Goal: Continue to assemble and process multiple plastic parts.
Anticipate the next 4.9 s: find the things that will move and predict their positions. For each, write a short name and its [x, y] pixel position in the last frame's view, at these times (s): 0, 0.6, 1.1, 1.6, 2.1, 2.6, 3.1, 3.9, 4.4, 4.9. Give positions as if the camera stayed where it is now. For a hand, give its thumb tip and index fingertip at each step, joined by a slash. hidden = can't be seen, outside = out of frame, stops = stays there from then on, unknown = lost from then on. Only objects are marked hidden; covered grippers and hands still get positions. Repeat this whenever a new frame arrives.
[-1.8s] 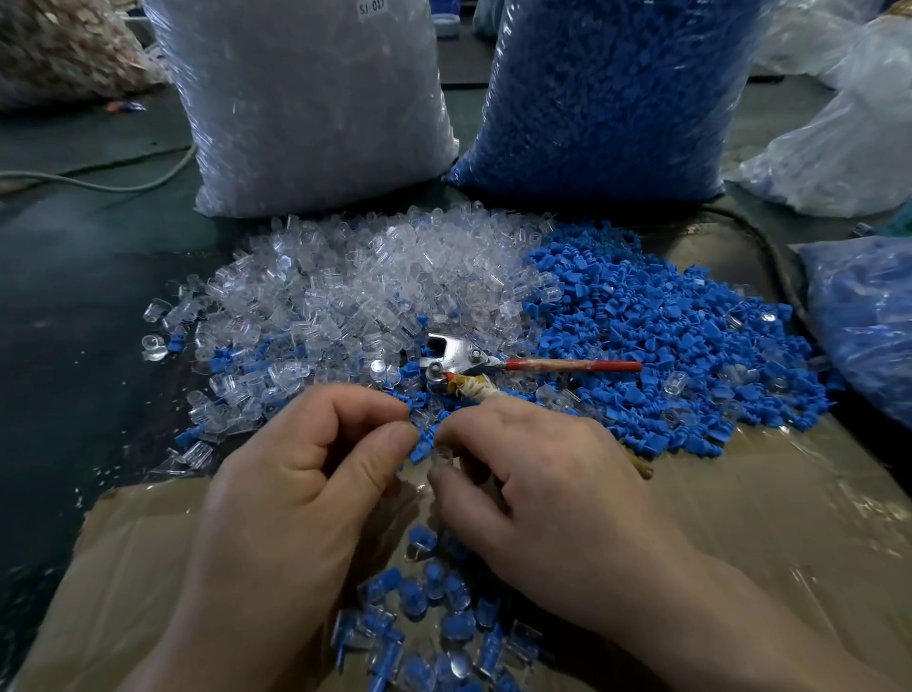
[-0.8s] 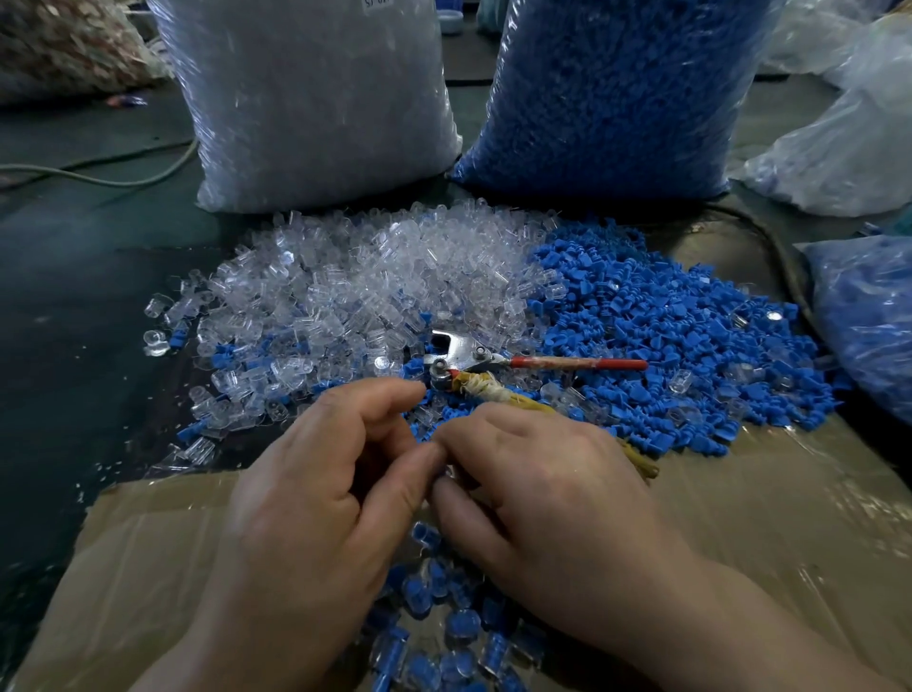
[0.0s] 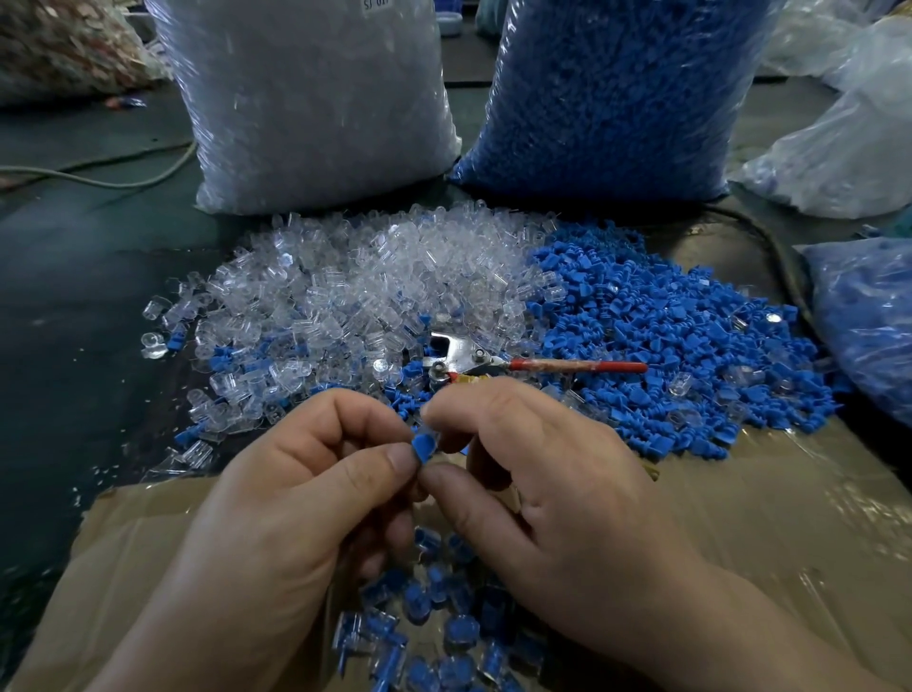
pliers with red and yellow-taped handles: [500, 367] [500, 367] [506, 366] [471, 410] [475, 417] [480, 424] [514, 383] [510, 376] stops
small blue plastic plug: [423, 447] [403, 432] [389, 417] [365, 396] [373, 404] [371, 408] [394, 424] [433, 452] [413, 483] hidden
left hand: [430, 490]/[407, 452] [409, 461]/[391, 435] [386, 444]/[381, 419] [354, 415]/[353, 404] [364, 432]/[359, 407] [372, 430]/[361, 405] [396, 449]/[398, 435] unknown
right hand: [427, 452]/[423, 404] [474, 417]/[491, 311] [522, 398]/[531, 333] [511, 461]/[487, 376] [504, 477]/[483, 402] [497, 482]/[476, 419] [510, 424]/[537, 350] [435, 460]/[466, 487] [445, 500]/[458, 478] [477, 510]/[486, 529]

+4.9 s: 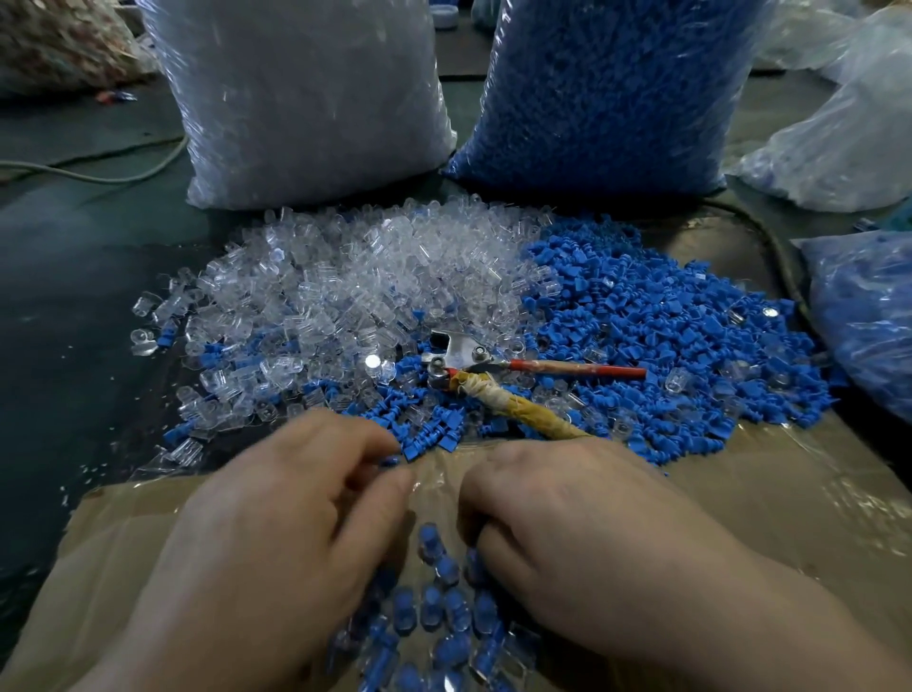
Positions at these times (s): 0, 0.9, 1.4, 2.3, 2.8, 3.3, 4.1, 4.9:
left hand: [421, 436]/[412, 452] [415, 463]/[411, 417] [380, 410]/[366, 369] [323, 447]/[288, 344] [392, 471]/[370, 395] [389, 464]/[377, 440] [316, 401]/[311, 408] [389, 458]/[392, 493]
right hand: [462, 508]/[472, 527] [429, 434]/[437, 417] [436, 432]/[435, 429] [425, 428]/[418, 426] [417, 426]/[414, 430] [397, 450]/[387, 456] [436, 398]/[424, 403] [416, 434]/[412, 427]

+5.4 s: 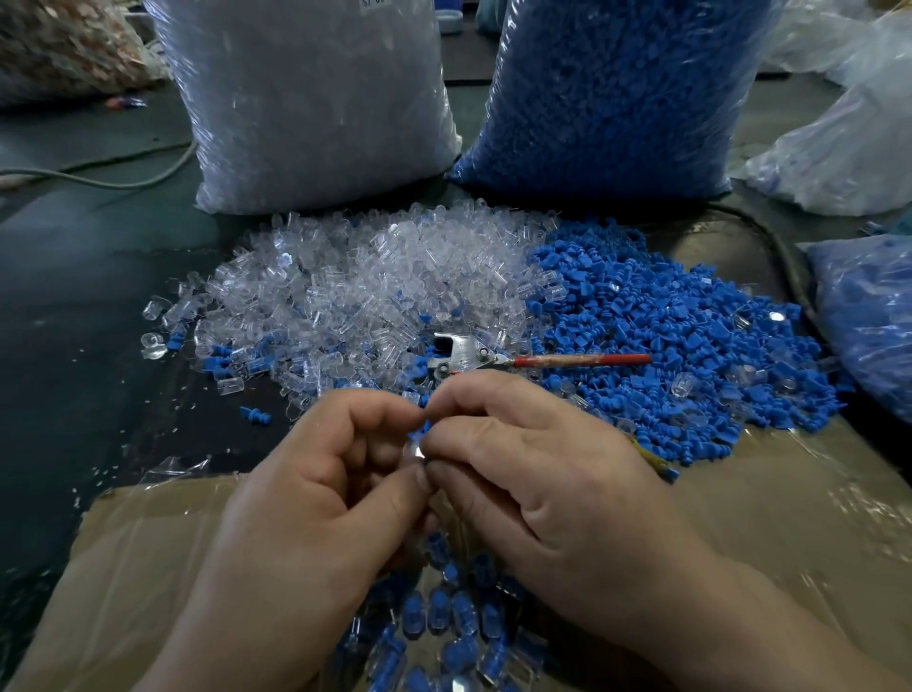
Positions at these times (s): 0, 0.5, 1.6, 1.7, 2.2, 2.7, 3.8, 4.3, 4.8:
pliers with red and yellow-taped handles: [506, 364] [506, 364] [467, 416] [470, 413] [465, 424] [479, 426] [516, 361] stops
small blue plastic plug: [423, 432] [398, 438] [360, 405] [361, 405] [360, 409] [375, 417] [422, 455] hidden hidden
left hand: [451, 485]/[437, 432] [419, 479]/[385, 444] [358, 427]/[347, 397] [359, 427]/[350, 396] [354, 431]/[346, 400] [371, 426]/[369, 415] [422, 425]/[413, 451] unknown
right hand: [433, 450]/[421, 450] [461, 425]/[478, 308] [505, 474]/[486, 376] [506, 475]/[483, 374] [491, 486]/[465, 398] [508, 483]/[490, 390] [441, 449]/[460, 465] [445, 462]/[454, 474] [440, 524]/[444, 536]

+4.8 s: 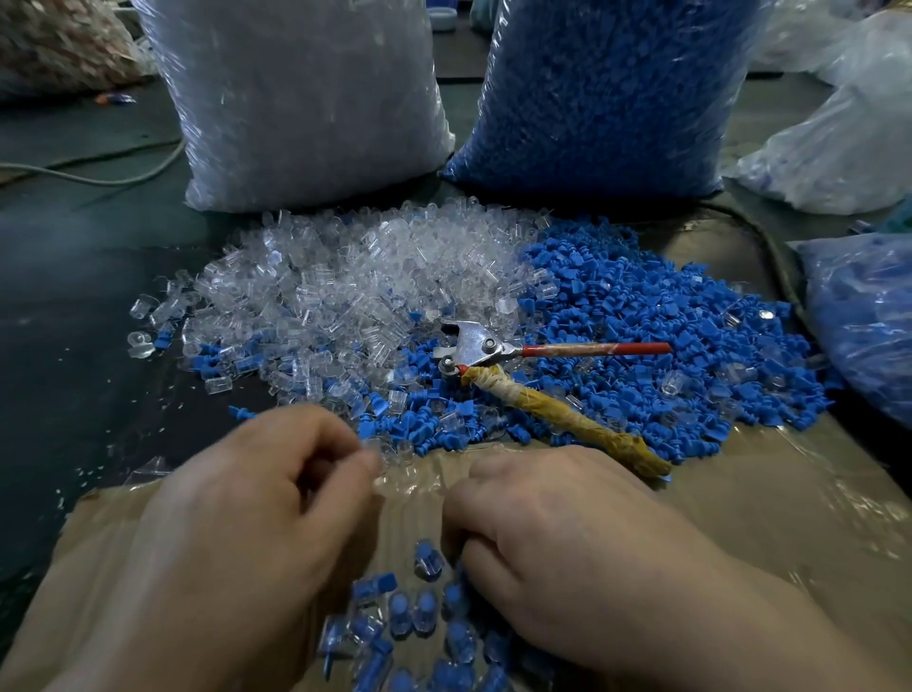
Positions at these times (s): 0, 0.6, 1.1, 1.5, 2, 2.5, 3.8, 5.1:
small clear plastic cap: hidden hidden [385, 433] [381, 425] [394, 426] [365, 421] [402, 441] [411, 453]
left hand: [400, 441]/[383, 457] [400, 483]/[401, 442] [390, 449]/[386, 431] [398, 446]/[378, 399] [394, 436]/[385, 425] [389, 449]/[361, 392] [419, 480]/[408, 424] [423, 489]/[420, 442]
right hand: [432, 523]/[437, 535] [407, 469]/[425, 444] [408, 451]/[450, 449] [430, 446]/[440, 441] [437, 421]/[425, 410] [414, 457]/[423, 425] [446, 445]/[453, 429] [426, 448]/[409, 429]

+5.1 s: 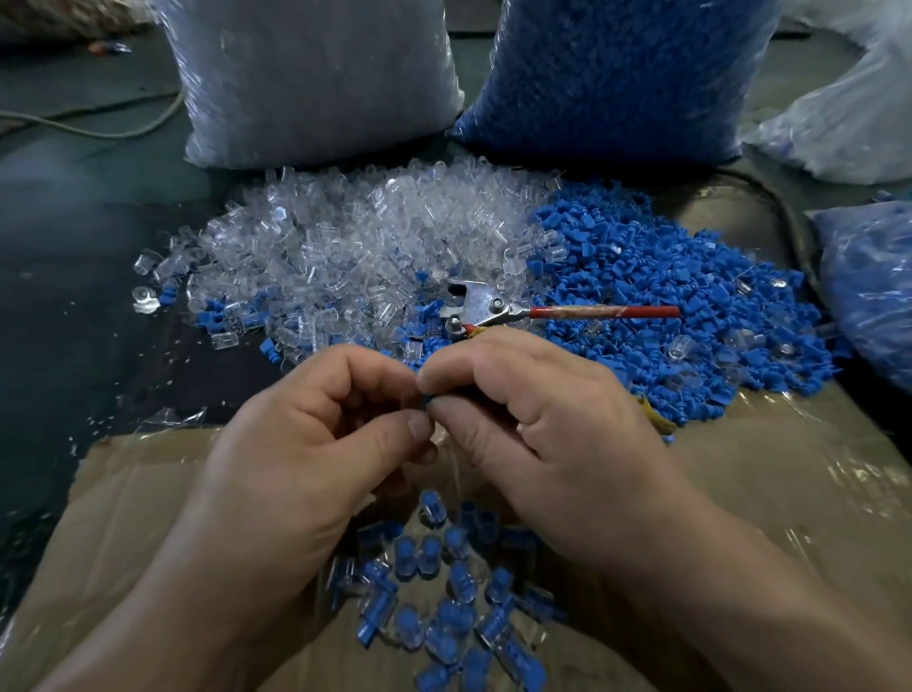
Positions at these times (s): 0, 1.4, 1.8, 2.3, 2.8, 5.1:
pliers with red and yellow-taped handles: [519, 317] [470, 361] [471, 379] [471, 383] [499, 343] [512, 329]
small blue plastic plug: [425, 399] [373, 360] [369, 364] [375, 355] [398, 396] [431, 408]
left hand: [429, 438]/[426, 394] [380, 384]/[374, 357] [367, 392]/[368, 363] [372, 391]/[366, 362] [387, 409]/[392, 393] unknown
right hand: [433, 399]/[415, 381] [479, 403]/[488, 347] [482, 432]/[475, 346] [476, 436]/[473, 372] [473, 382]/[501, 322] [416, 407]/[453, 446]

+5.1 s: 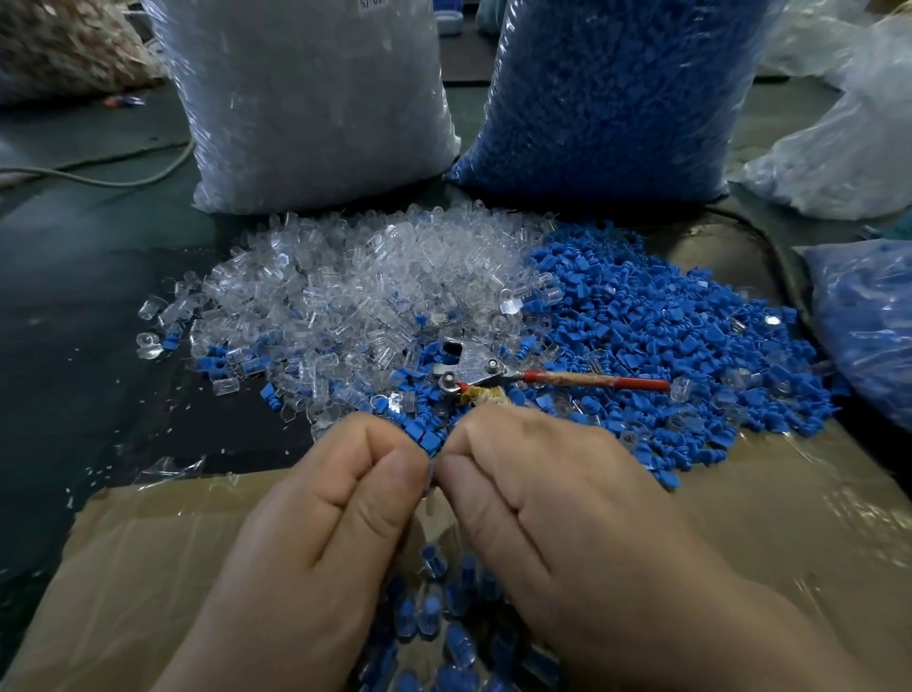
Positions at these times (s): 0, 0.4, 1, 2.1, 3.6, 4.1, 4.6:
small blue plastic plug: [432, 467] [441, 482] [435, 540] [452, 546] stops
small clear plastic cap: hidden hidden hidden hidden [374, 410] [387, 411] [399, 420]
small blue plastic plug: hidden hidden hidden hidden [524, 416] [490, 406] [493, 407]
right hand: [417, 466]/[454, 500] [438, 464]/[457, 518] [441, 481]/[457, 487] [430, 450]/[455, 452] [518, 402]/[489, 392] [482, 384]/[449, 371] [496, 411]/[496, 399]

